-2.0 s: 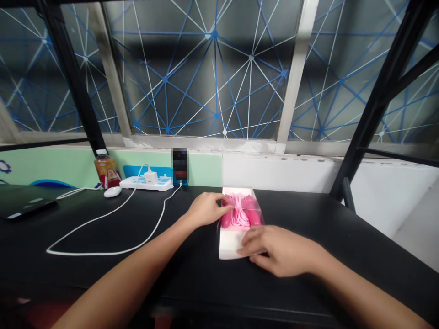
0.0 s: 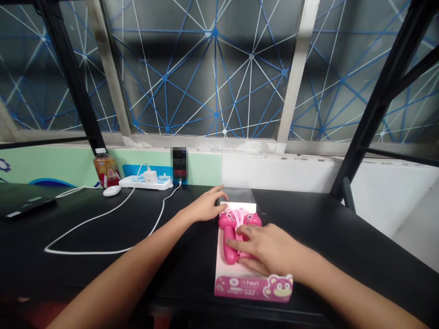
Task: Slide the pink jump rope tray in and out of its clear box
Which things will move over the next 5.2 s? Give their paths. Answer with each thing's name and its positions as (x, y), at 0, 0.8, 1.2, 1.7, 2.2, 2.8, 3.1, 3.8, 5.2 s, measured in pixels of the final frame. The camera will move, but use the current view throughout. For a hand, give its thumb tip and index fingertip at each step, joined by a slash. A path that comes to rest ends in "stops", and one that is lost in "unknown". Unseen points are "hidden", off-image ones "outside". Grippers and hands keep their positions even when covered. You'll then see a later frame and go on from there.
pink jump rope: (239, 232) (237, 224) (240, 219) (243, 221) (241, 207) (240, 199) stops
pink and white cardboard tray: (243, 261) (242, 250) (244, 248) (242, 248) (241, 224) (241, 214) (242, 213) (238, 212) (242, 215)
clear plastic box: (238, 199) (238, 202) (240, 203) (241, 205) (241, 205) (241, 208) (242, 207) (239, 207) (241, 209)
left hand: (225, 205)/(228, 201) (223, 209)/(231, 207) (224, 210)/(234, 205) (226, 210)/(235, 204) (224, 212)/(234, 210) (232, 215)/(232, 211) (224, 217)/(232, 211) (227, 218)/(231, 210) (228, 216)/(237, 210)
right hand: (241, 259)/(228, 244) (242, 249)/(227, 237) (241, 234)/(232, 222) (244, 314)/(228, 281) (250, 246)/(237, 231) (257, 218)/(255, 210) (263, 220)/(256, 212) (255, 232)/(251, 225) (256, 216)/(249, 209)

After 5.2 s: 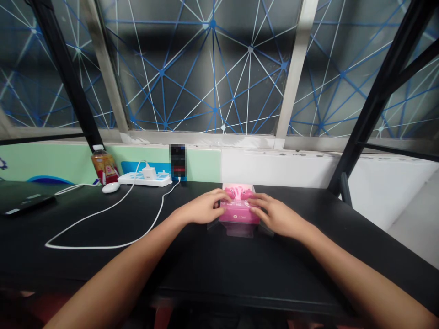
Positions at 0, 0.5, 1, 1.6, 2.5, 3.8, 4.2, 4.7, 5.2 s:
pink jump rope: (238, 195) (238, 203) (238, 225) (241, 233) (241, 235) (236, 229) (236, 222) (241, 213) (238, 199)
pink and white cardboard tray: (239, 209) (238, 220) (237, 251) (244, 258) (244, 258) (240, 255) (240, 251) (239, 238) (239, 218)
clear plastic box: (239, 203) (238, 205) (237, 195) (238, 193) (238, 193) (234, 195) (235, 194) (239, 197) (239, 197)
left hand: (226, 209)/(235, 204) (229, 210)/(234, 205) (230, 196)/(227, 193) (232, 220)/(228, 212) (230, 221)/(226, 216) (222, 201)/(225, 197) (218, 200)/(226, 196) (221, 204)/(232, 199) (222, 206)/(234, 203)
right hand: (253, 210)/(246, 203) (254, 241)/(240, 214) (263, 304)/(241, 299) (252, 218)/(253, 212) (252, 217)/(251, 218) (240, 260)/(225, 242) (238, 250)/(225, 234) (237, 294)/(225, 266) (239, 254)/(227, 235)

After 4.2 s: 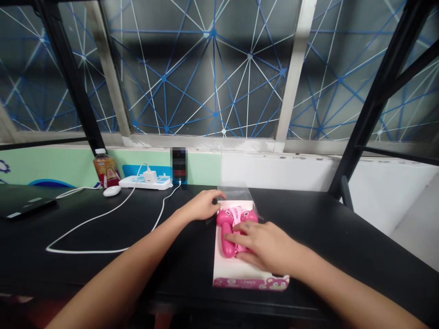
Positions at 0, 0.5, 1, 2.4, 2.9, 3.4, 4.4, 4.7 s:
pink jump rope: (237, 228) (242, 219) (239, 204) (239, 197) stops
pink and white cardboard tray: (241, 256) (241, 243) (240, 223) (240, 212) (238, 209) (237, 212) stops
clear plastic box: (236, 198) (240, 201) (240, 202) (239, 205) (238, 203) (238, 206) stops
left hand: (220, 205)/(227, 200) (223, 209)/(233, 203) (223, 210)/(235, 207) (222, 216)/(232, 206) (225, 211)/(232, 205) (225, 219)/(234, 205) (225, 216)/(234, 208) (224, 215)/(233, 209)
right hand: (239, 255)/(227, 239) (239, 301)/(227, 271) (240, 259)/(229, 240) (256, 218)/(251, 209) (252, 232)/(248, 220) (254, 218)/(250, 214) (253, 220)/(245, 210) (256, 219)/(245, 210)

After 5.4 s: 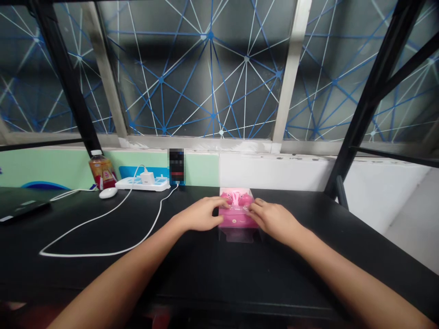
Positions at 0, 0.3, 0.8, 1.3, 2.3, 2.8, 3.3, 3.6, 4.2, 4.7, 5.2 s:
pink jump rope: (237, 200) (236, 205) (237, 208) (240, 232) (240, 235) (239, 236) (240, 238) (240, 237) (239, 231) (237, 231) (236, 227)
pink and white cardboard tray: (237, 215) (238, 220) (236, 227) (239, 260) (243, 261) (243, 261) (243, 261) (243, 261) (243, 261) (241, 259) (241, 257)
clear plastic box: (237, 207) (237, 207) (237, 205) (237, 197) stops
left hand: (221, 217)/(232, 210) (229, 210)/(231, 212) (229, 214)/(230, 211) (231, 201)/(228, 197) (229, 222)/(226, 219) (230, 223)/(223, 220) (230, 224)/(226, 220) (231, 227)/(225, 220) (228, 209)/(228, 204) (220, 207)/(224, 201) (217, 205)/(224, 203)
right hand: (249, 214)/(252, 215) (249, 224)/(249, 211) (244, 251)/(251, 256) (265, 325)/(273, 323) (251, 221)/(250, 218) (250, 219)/(250, 221) (251, 221)/(247, 224) (249, 223)/(247, 221) (233, 261)/(223, 243) (234, 268)/(223, 246) (232, 263)/(224, 239)

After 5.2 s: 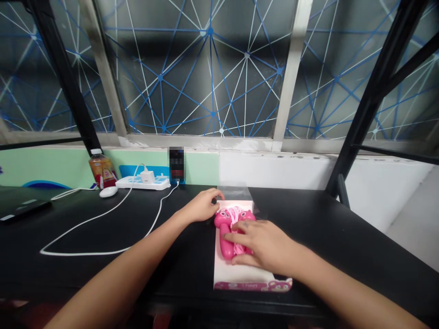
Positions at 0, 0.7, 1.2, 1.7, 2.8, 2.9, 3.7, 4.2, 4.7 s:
pink jump rope: (236, 228) (241, 214) (240, 204) (237, 196) (237, 196) (237, 196) (236, 198) (236, 199) (237, 205)
pink and white cardboard tray: (241, 257) (240, 237) (240, 220) (238, 211) (235, 209) (237, 209) (237, 212) (237, 213) (238, 222)
clear plastic box: (235, 198) (240, 201) (240, 201) (237, 203) (236, 203) (237, 203) (237, 205) (237, 206) (237, 209)
left hand: (217, 204)/(223, 202) (222, 207)/(232, 201) (223, 207)/(233, 206) (229, 220)/(233, 205) (223, 214)/(231, 206) (223, 212)/(230, 205) (226, 215)/(233, 206) (217, 216)/(233, 206) (228, 209)/(233, 209)
right hand: (232, 264)/(224, 239) (237, 301)/(226, 273) (242, 253)/(231, 237) (251, 214)/(250, 200) (253, 220)/(248, 221) (250, 229)/(245, 220) (253, 216)/(243, 205) (256, 220)/(243, 206) (254, 237)/(244, 204)

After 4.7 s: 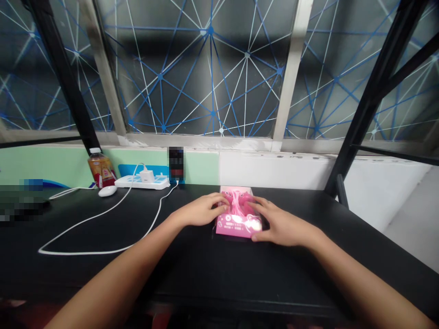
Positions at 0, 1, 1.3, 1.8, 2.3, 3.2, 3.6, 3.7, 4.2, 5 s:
pink jump rope: (237, 205) (237, 205) (239, 232) (239, 229) (236, 226) (236, 221) (235, 211) (236, 214) (235, 203) (235, 196)
pink and white cardboard tray: (238, 221) (240, 254) (240, 254) (240, 254) (240, 254) (238, 244) (238, 232) (237, 239) (236, 222) (236, 209)
clear plastic box: (237, 208) (235, 197) (236, 194) (236, 194) (236, 194) (233, 196) (235, 198) (236, 200) stops
left hand: (228, 208)/(233, 208) (225, 198)/(225, 192) (230, 218)/(226, 209) (230, 218)/(222, 213) (230, 217)/(223, 211) (217, 205)/(223, 202) (220, 208)/(228, 205) (220, 208)/(229, 205) (219, 209)/(228, 208) (222, 213)/(226, 204)
right hand: (254, 236)/(244, 204) (255, 257)/(240, 255) (249, 221)/(247, 208) (251, 216)/(249, 213) (235, 247)/(227, 228) (237, 243)/(224, 229) (235, 239)/(227, 226) (235, 272)/(226, 252) (239, 257)/(227, 239) (253, 215)/(249, 206)

